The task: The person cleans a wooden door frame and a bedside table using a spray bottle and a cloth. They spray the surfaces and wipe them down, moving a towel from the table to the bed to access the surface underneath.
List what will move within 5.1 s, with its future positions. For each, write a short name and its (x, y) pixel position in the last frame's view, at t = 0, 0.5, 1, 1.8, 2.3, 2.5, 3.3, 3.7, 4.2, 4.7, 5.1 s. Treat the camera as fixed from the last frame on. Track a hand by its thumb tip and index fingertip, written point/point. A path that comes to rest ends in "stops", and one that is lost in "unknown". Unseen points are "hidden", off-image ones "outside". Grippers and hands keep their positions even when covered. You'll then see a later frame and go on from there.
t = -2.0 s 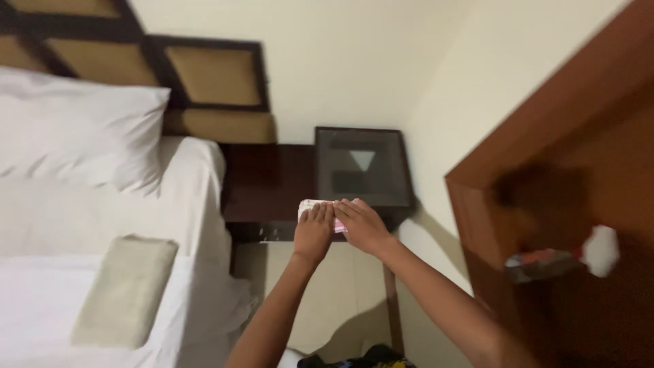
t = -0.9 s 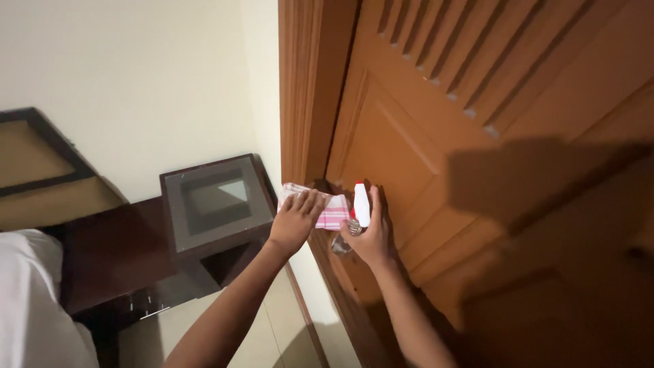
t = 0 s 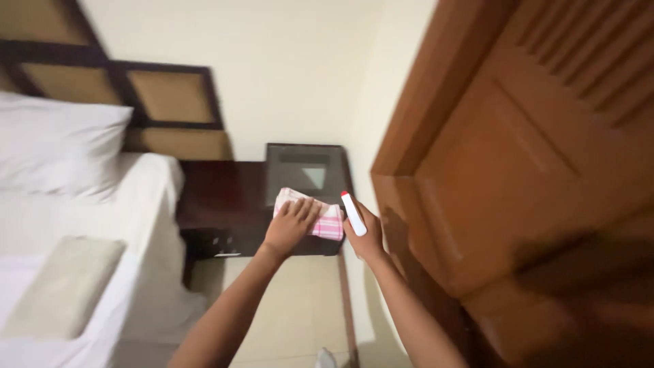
pink and white checked cloth: (310, 215) (195, 324) (174, 345) (374, 236) (390, 228) (390, 232) (433, 314) (452, 336) (451, 334) (451, 334) hidden
spray bottle with white and red trigger: (355, 223) (251, 313) (233, 332) (431, 248) (440, 232) (442, 231) (432, 237) stops
left hand: (309, 226)/(316, 203) (198, 337)/(202, 308) (169, 358)/(177, 327) (367, 242)/(382, 225) (383, 232)/(397, 219) (382, 236)/(396, 223) (414, 313)/(438, 309) (415, 335)/(443, 323) (351, 281)/(364, 251) (182, 280)/(172, 248) (118, 298)/(98, 271)
right hand: (349, 220)/(348, 197) (231, 323)/(226, 295) (205, 351)/(198, 317) (426, 233)/(432, 218) (436, 218)/(448, 207) (433, 221)/(455, 206) (428, 335)/(438, 318) (421, 358)/(449, 342) (357, 282)/(369, 254) (186, 283)/(182, 253) (124, 291)/(108, 268)

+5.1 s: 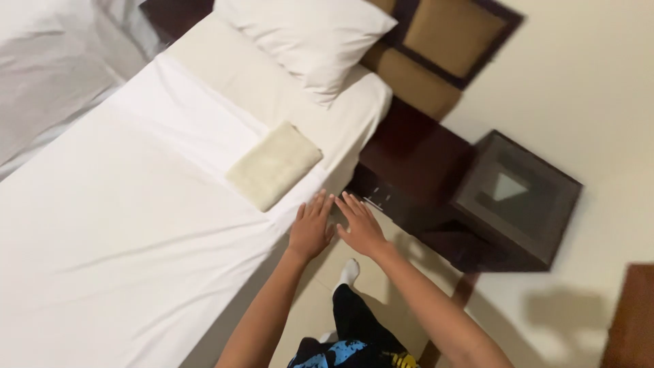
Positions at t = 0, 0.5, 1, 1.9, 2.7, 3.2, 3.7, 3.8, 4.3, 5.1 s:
folded cream towel: (274, 166) (274, 166) (274, 166) (266, 166) (368, 168) (482, 212) (501, 204) (503, 200) (506, 186) (510, 171)
left hand: (330, 228)/(330, 196) (306, 213)/(298, 189) (281, 195)/(276, 172) (255, 190)/(255, 163) (348, 166)/(363, 148) (474, 199)/(495, 196) (518, 198)/(526, 183) (513, 186)/(527, 178) (517, 170)/(529, 162) (494, 169)/(506, 161)
right hand: (338, 226)/(336, 197) (326, 189)/(321, 169) (307, 192)/(302, 176) (288, 165)/(268, 151) (384, 182)/(382, 158) (506, 234)/(514, 210) (520, 226)/(525, 209) (527, 218)/(534, 201) (533, 197)/(537, 179) (520, 200)/(526, 188)

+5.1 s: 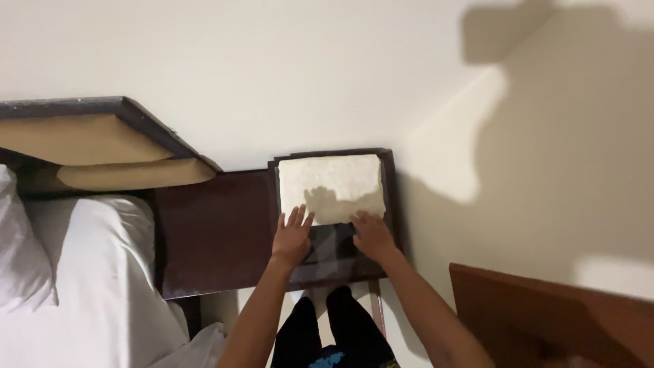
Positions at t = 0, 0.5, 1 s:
left hand: (303, 236)/(311, 211) (342, 251)/(348, 219) (378, 298)/(389, 265)
right hand: (354, 238)/(352, 217) (351, 249)/(350, 226) (382, 301)/(383, 272)

